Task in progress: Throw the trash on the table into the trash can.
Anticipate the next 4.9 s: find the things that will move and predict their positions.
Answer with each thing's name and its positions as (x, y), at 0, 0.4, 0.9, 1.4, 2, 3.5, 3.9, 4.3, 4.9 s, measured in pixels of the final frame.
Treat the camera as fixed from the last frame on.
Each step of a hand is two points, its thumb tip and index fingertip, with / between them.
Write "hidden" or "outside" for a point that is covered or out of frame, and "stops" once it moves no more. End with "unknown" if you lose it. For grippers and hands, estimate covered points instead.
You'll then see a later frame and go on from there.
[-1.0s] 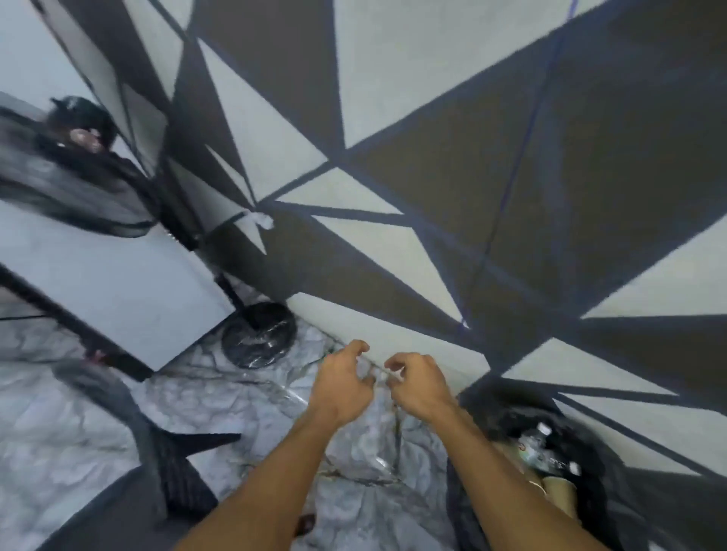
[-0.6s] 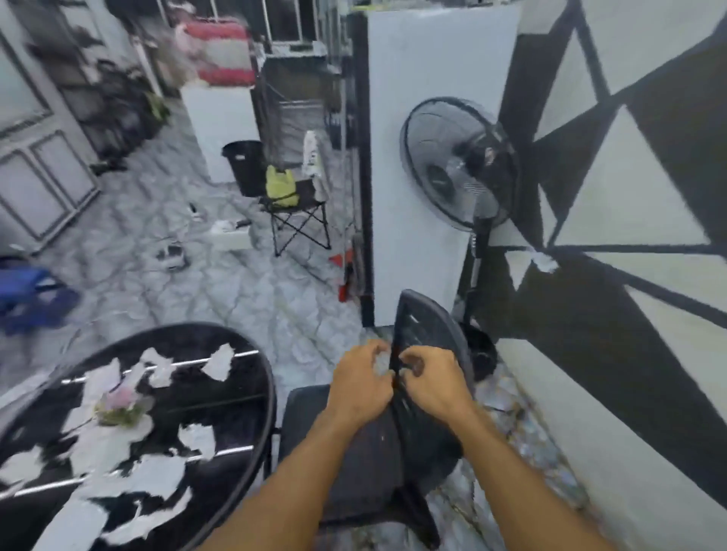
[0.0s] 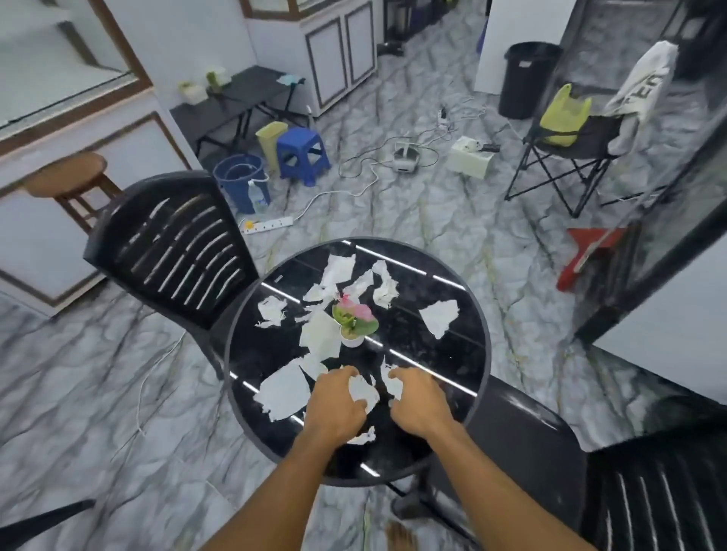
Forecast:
crumpled white tissue bunch: (363, 392) (358, 383) (313, 397) (295, 388) (277, 328) outside hidden hidden hidden
small white tissue scrap: (392, 381) (378, 374) hidden hidden hidden hidden hidden hidden hidden
flat white tissue piece: (320, 335) (320, 335) (320, 335) (320, 335) (315, 361) hidden hidden hidden hidden
left hand: (364, 398)/(356, 367) (343, 400)/(350, 408) (298, 413)/(305, 392) (280, 403)/(290, 393) (268, 339)/(268, 303) outside outside unknown
right hand: (395, 402)/(390, 370) (394, 394)/(380, 387) (337, 389)/(323, 377) (327, 391)/(317, 391) (331, 376)/(320, 360) outside unknown

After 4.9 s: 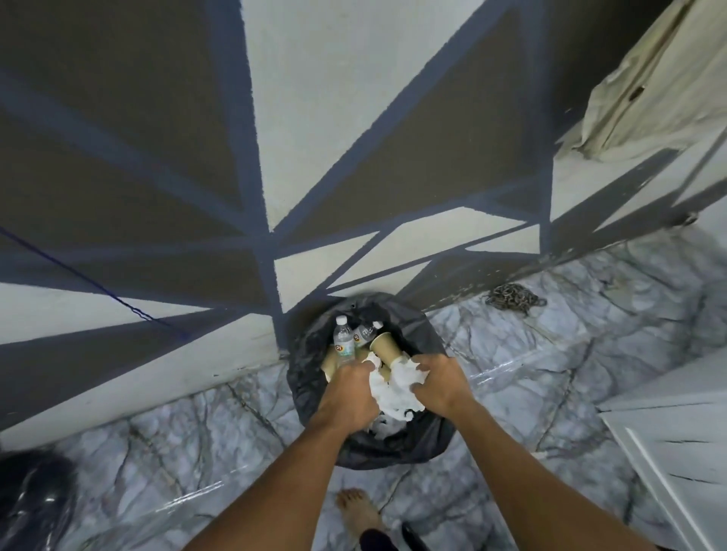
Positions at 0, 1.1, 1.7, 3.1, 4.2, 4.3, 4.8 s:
left hand: (366, 397)/(373, 382) outside unknown
right hand: (417, 388)/(412, 364) outside unknown

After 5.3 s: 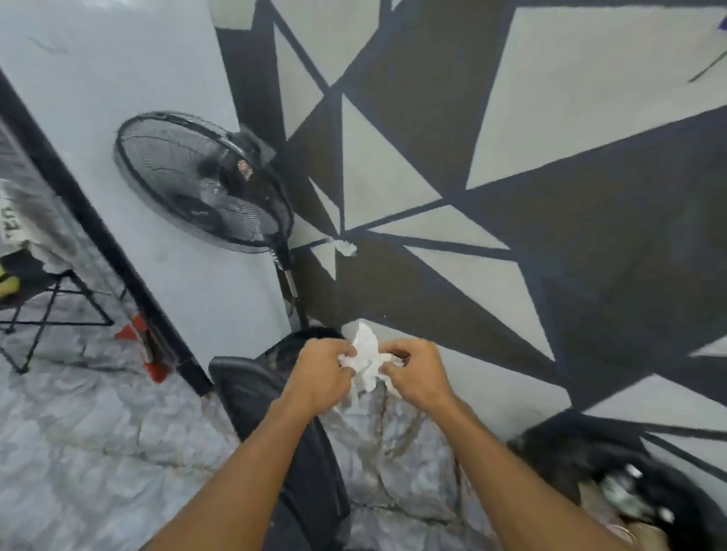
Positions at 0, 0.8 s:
twisted white tissue scraps: (368, 361) outside
left hand: (348, 370)/(354, 356) (699, 483)/(709, 476)
right hand: (386, 371)/(376, 356) outside

